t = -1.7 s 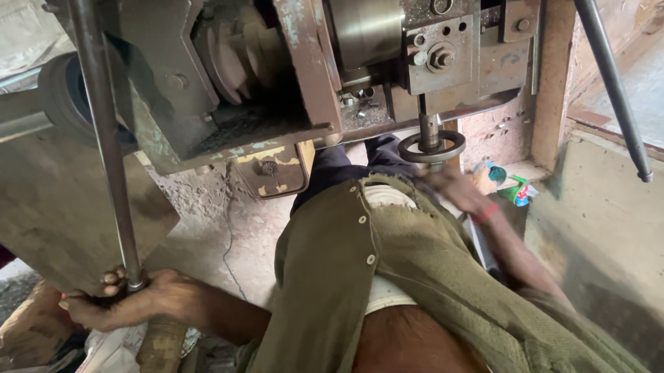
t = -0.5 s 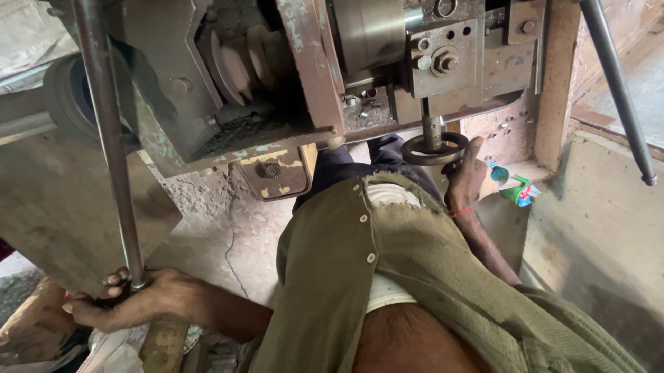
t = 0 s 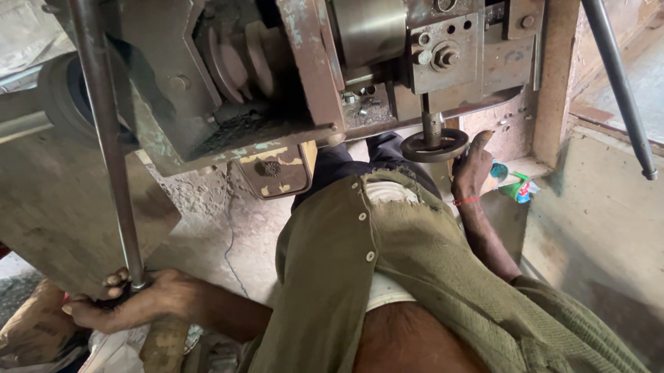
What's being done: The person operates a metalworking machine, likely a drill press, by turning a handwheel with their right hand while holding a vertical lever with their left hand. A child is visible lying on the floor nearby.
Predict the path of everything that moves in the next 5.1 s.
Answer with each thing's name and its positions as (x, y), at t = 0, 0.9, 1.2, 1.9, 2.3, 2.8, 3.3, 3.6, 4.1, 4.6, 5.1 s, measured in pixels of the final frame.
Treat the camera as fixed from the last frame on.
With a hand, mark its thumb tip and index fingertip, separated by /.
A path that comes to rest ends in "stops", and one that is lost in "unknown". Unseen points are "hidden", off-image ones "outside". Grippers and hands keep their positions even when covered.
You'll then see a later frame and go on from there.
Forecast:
left hand: (76, 310)/(69, 292) (91, 310)/(82, 290) (72, 308)/(73, 289) (78, 308)/(72, 290) (76, 308)/(69, 290) (76, 305)/(79, 290) (93, 310)/(87, 293) (75, 308)/(66, 289) (73, 308)/(73, 292) (77, 307)/(71, 290) (80, 306)/(83, 290)
right hand: (489, 135)/(461, 164) (431, 151)/(413, 143) (424, 168)/(420, 160) (485, 139)/(452, 141) (496, 133)/(468, 162) (392, 163)/(396, 145) (426, 151)/(412, 147) (414, 167)/(411, 153) (447, 147)/(435, 160) (494, 134)/(466, 164) (419, 154)/(417, 154)

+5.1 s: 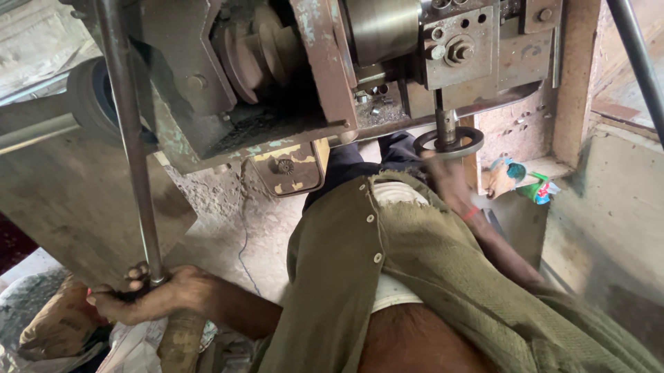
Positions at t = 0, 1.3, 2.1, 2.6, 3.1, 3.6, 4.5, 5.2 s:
left hand: (98, 301)/(100, 286) (93, 305)/(85, 288) (97, 304)/(89, 288) (92, 304)/(96, 292) (107, 301)/(95, 285) (92, 302)/(87, 283) (94, 300)/(94, 286) (105, 302)/(109, 286)
right hand: (429, 154)/(427, 153) (417, 165)/(415, 153) (507, 130)/(476, 162) (460, 150)/(457, 157) (437, 152)/(438, 147) (417, 159)/(414, 146) (482, 135)/(464, 164) (427, 150)/(413, 148)

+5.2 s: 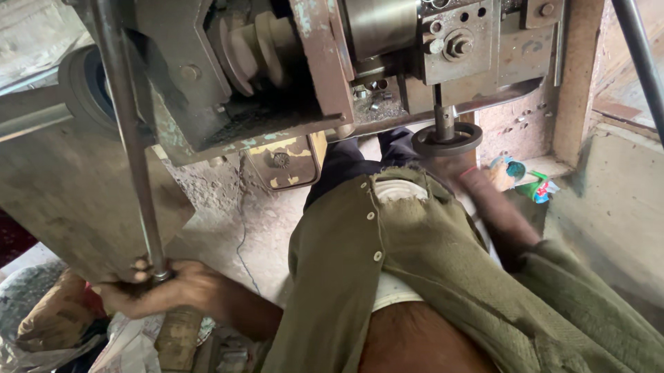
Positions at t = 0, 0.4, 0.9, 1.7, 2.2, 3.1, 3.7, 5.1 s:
long steel lever: (136, 150) (133, 151) (134, 150) (154, 154) (153, 153) (137, 144) stops
left hand: (106, 295)/(109, 279) (93, 296)/(91, 279) (94, 292)/(96, 272) (123, 291)/(122, 274) (132, 292)/(105, 287) (90, 297)/(97, 280) (93, 297)/(95, 280) (88, 297)/(91, 275)
right hand: (430, 147)/(415, 145) (446, 163)/(435, 166) (433, 143)/(429, 138) (435, 146)/(428, 144) (428, 148)/(421, 144) (497, 137)/(466, 142) (506, 130)/(478, 160) (471, 155)/(460, 147)

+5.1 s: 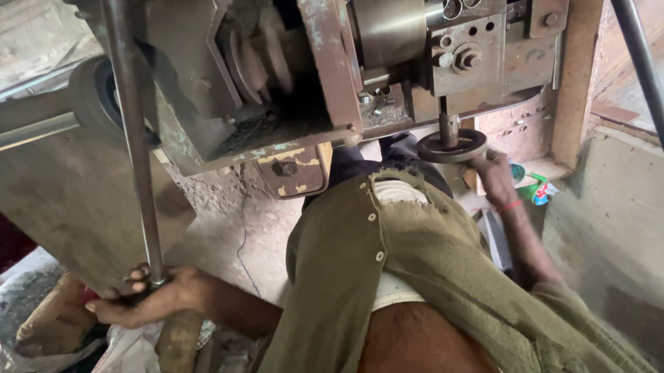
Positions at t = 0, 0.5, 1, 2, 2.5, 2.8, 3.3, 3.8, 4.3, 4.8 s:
left hand: (91, 307)/(93, 285) (92, 306)/(99, 288) (90, 307)/(110, 293) (96, 307)/(104, 289) (81, 310)/(100, 293) (83, 310)/(100, 291) (86, 306)/(105, 287) (93, 304)/(91, 281) (88, 309)/(109, 292) (84, 308)/(105, 294)
right hand: (469, 161)/(458, 153) (501, 140)/(464, 146) (512, 136)/(478, 165) (441, 153)/(425, 147) (440, 161)/(439, 148) (480, 148)/(456, 153) (509, 138)/(479, 167) (432, 162)/(438, 171) (427, 169)/(417, 158) (451, 181)/(441, 175)

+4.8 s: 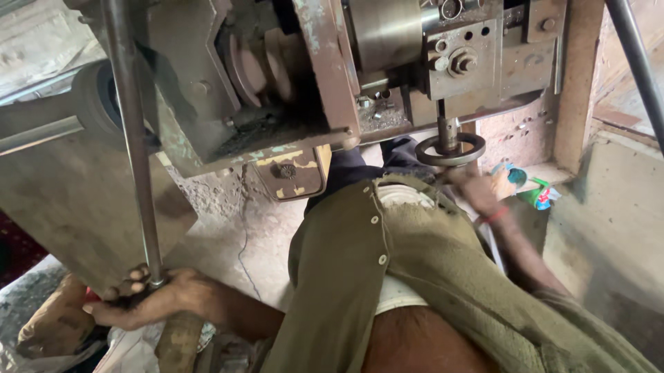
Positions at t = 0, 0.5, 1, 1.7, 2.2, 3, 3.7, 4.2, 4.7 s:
right hand: (453, 181)/(443, 175) (490, 142)/(462, 140) (509, 137)/(483, 166) (468, 157)/(463, 162) (435, 157)/(423, 147) (496, 140)/(463, 141) (506, 134)/(477, 165) (468, 162)/(462, 157) (424, 155)/(426, 151)

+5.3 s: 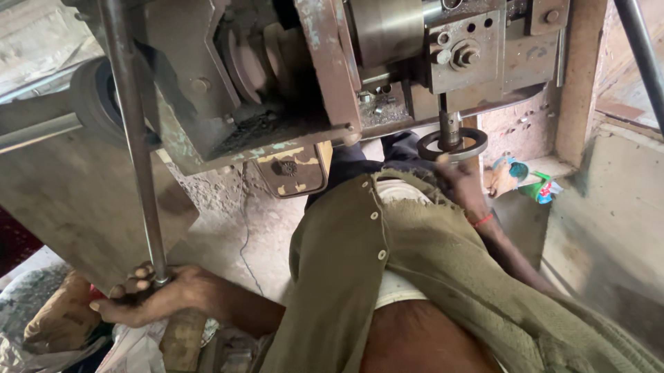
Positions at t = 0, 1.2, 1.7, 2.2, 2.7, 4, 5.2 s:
left hand: (94, 307)/(116, 291) (91, 305)/(107, 290) (108, 304)/(118, 287) (89, 305)/(109, 290) (91, 304)/(113, 287) (95, 299)/(109, 284) (91, 304)/(112, 288)
right hand: (445, 158)/(441, 162) (439, 149)/(437, 150) (452, 150)/(436, 142) (435, 156)/(436, 144) (506, 137)/(468, 145) (424, 170)/(417, 154) (511, 135)/(470, 143)

